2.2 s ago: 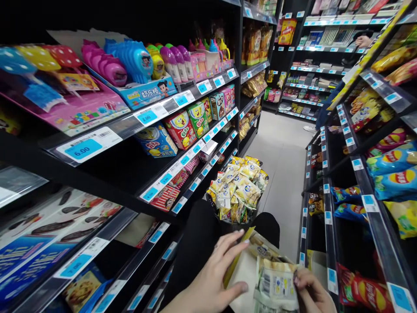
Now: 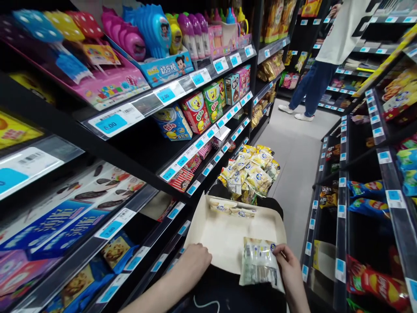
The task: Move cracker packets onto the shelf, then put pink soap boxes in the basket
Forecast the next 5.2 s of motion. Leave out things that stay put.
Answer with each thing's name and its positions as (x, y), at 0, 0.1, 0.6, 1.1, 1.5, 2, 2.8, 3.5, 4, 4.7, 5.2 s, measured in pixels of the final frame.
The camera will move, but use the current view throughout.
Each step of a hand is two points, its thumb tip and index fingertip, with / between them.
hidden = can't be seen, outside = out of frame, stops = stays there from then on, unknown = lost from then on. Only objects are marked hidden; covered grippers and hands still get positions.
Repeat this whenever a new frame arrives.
pale yellow cracker packet: hidden (261, 259) (249, 246) (253, 251) (246, 258) (256, 268) (255, 253) (258, 204) (249, 169) (243, 167) hidden
pale yellow cracker packet: (240, 210) (240, 210) (240, 210) (240, 210) (240, 210) (240, 210) (240, 210) (240, 210) (240, 210) (243, 210) (247, 249)
left hand: (204, 260)/(208, 263) (217, 266)/(223, 247) (244, 257)/(242, 217) (242, 248)/(247, 244) (239, 249)/(231, 240) (231, 255)/(238, 240) (228, 248)/(217, 274) (234, 261)/(235, 226) (235, 266)/(239, 250) (233, 261)/(240, 250) (225, 222)/(235, 217)

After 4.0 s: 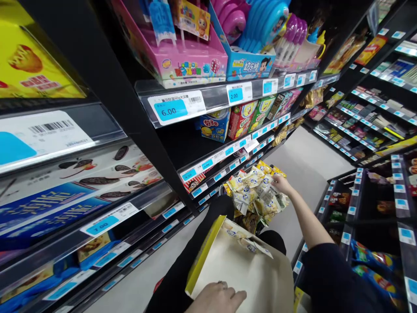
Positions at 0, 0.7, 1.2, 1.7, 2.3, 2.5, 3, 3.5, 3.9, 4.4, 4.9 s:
cream and yellow cardboard display tray: (241, 271) (242, 280) (242, 275) stops
pale yellow cracker packet: (254, 246) (256, 245) outside outside outside outside outside outside outside outside outside
left hand: outside/(241, 298) outside/(247, 302) (250, 269)/(250, 254) outside/(282, 307) outside outside outside/(270, 266) outside outside outside outside
right hand: (269, 180)/(271, 181) (262, 241)/(261, 234) outside outside outside outside outside outside outside outside outside

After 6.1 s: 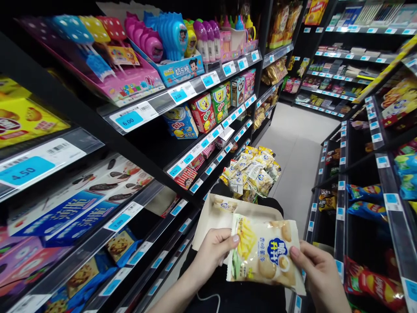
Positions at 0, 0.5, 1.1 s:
pale yellow cracker packet: (264, 251) (259, 243) (252, 172)
left hand: (243, 236)/(229, 259) (238, 238)/(236, 225) (197, 237)/(202, 213)
right hand: (289, 249)/(286, 263) (283, 241)/(283, 227) (251, 166)/(252, 164)

